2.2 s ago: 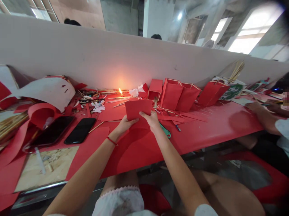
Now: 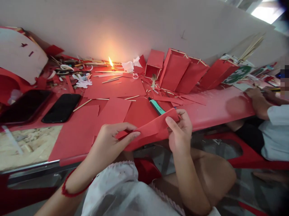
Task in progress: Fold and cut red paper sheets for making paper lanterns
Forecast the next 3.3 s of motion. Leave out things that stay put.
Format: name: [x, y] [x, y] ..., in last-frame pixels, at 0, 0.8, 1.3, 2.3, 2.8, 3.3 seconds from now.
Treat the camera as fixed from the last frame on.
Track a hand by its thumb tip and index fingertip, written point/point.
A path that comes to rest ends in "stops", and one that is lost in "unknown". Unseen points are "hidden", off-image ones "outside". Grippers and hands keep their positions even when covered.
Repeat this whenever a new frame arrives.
creased red paper sheet: [147, 131] [130, 165] [119, 161] [121, 145] [148, 199] [138, 149]
left hand: [140, 132]/[139, 135] [137, 143]/[139, 152] [117, 138]/[113, 148] [103, 138]/[113, 139] [148, 149]/[146, 155] [129, 141]/[138, 143]
right hand: [167, 116]/[174, 114] [148, 144]/[148, 149] [172, 138]/[172, 143] [176, 132]/[175, 136] [144, 160]/[142, 159] [155, 141]/[157, 145]

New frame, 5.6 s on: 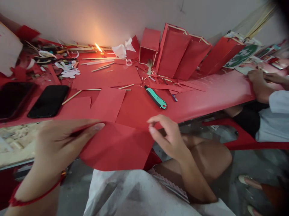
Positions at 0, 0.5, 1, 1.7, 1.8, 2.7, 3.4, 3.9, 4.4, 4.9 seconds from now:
creased red paper sheet: [118, 147] [103, 145] [134, 118] [132, 124] [131, 124] [130, 124] [132, 122] [134, 129] stops
right hand: [152, 128]/[149, 126] [145, 139]/[146, 144] [162, 125]/[159, 119] [137, 111]/[142, 93] [137, 109]/[140, 90] [134, 102]/[133, 97] [144, 102]/[145, 94] [151, 100]/[148, 97] [152, 102]/[149, 98] [152, 102]/[151, 98]

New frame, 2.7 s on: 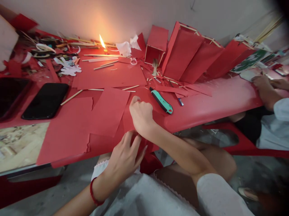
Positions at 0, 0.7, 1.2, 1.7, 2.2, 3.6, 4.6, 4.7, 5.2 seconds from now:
creased red paper sheet: [135, 129] [137, 126] [138, 134] [139, 134] [138, 134] [139, 123] stops
left hand: [143, 144]/[141, 141] [143, 142]/[140, 137] [144, 119]/[144, 111] [142, 115]/[146, 105] [138, 115]/[147, 106] [145, 111]/[146, 108] [144, 111]/[146, 111] [143, 111]/[145, 112] [142, 114]/[146, 114]
right hand: [139, 106]/[139, 99] [150, 106]/[150, 97] [157, 104]/[154, 99] [158, 105]/[154, 101] [158, 106]/[156, 101] [158, 112]/[157, 105] [159, 111]/[158, 106] [159, 111]/[157, 106] [158, 113]/[156, 109]

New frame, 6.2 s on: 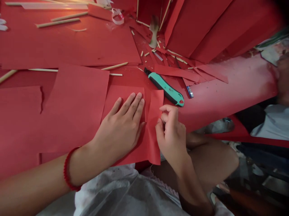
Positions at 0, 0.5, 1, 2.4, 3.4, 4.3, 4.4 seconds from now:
creased red paper sheet: [126, 125] [125, 120] [125, 117] [124, 117] hidden [63, 113] [63, 113]
narrow red paper strip: [155, 126] [151, 113] [159, 110] [200, 118] hidden hidden hidden
left hand: [143, 121]/[146, 100] [143, 115]/[144, 94] [144, 120]/[144, 98] [148, 124]/[144, 98] unknown
right hand: [162, 121]/[158, 111] [162, 124]/[161, 110] [163, 123]/[160, 113] [203, 135]/[203, 130] [235, 66]/[207, 77] unknown

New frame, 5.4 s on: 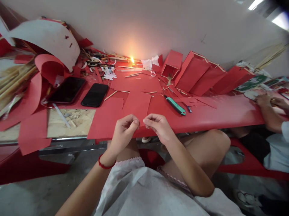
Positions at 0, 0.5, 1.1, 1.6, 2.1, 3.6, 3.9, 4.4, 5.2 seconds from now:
creased red paper sheet: [136, 106] [138, 108] [146, 120] [145, 114] [145, 109] [154, 125] [149, 113] [150, 109] [151, 116]
rectangular red paper sheet: hidden hidden [140, 125] [142, 111] [143, 113] [139, 112] [139, 111] [146, 111] [147, 119]
red paper sheet with torn edge: [106, 118] [106, 118] [106, 118] [106, 118] [106, 118] [139, 115] [140, 112] [150, 111] [152, 120]
left hand: [136, 121]/[137, 128] [146, 124]/[144, 111] [142, 137]/[151, 132] [131, 103]/[132, 106] [141, 110]/[139, 108] [140, 108]/[138, 108] [132, 107]/[137, 106] [147, 109]/[143, 105] [143, 121]/[150, 113]
right hand: [142, 120]/[145, 123] [163, 112]/[162, 115] [169, 106]/[167, 107] [167, 102]/[164, 96] [159, 106]/[160, 101] unknown

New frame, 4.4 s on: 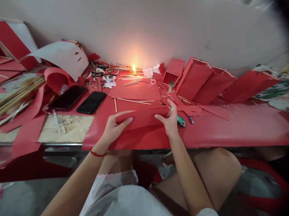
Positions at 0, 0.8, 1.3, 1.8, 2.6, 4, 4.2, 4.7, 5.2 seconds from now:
creased red paper sheet: [142, 118] [142, 126] [138, 129] [142, 122] [131, 129] [117, 127] [143, 121] [150, 123] [148, 122]
rectangular red paper sheet: [142, 120] [142, 129] [139, 132] [141, 125] hidden [100, 128] [105, 130] [105, 124] hidden
red paper sheet with torn edge: [141, 121] [142, 132] [139, 135] [141, 127] hidden [103, 135] [105, 135] [103, 128] hidden
left hand: [134, 119]/[133, 114] [128, 132]/[138, 124] [125, 134]/[132, 126] [129, 124]/[132, 122] [82, 145]/[89, 134] [93, 140]/[101, 135] [91, 142]/[100, 135] [102, 138]/[107, 125] unknown
right hand: [154, 115]/[166, 101] [159, 121]/[160, 121] [162, 121]/[162, 123] [156, 121]/[157, 120] [152, 125]/[144, 127] [129, 127]/[131, 131] [154, 115]/[150, 114] [143, 135]/[143, 134] [188, 108]/[187, 106]

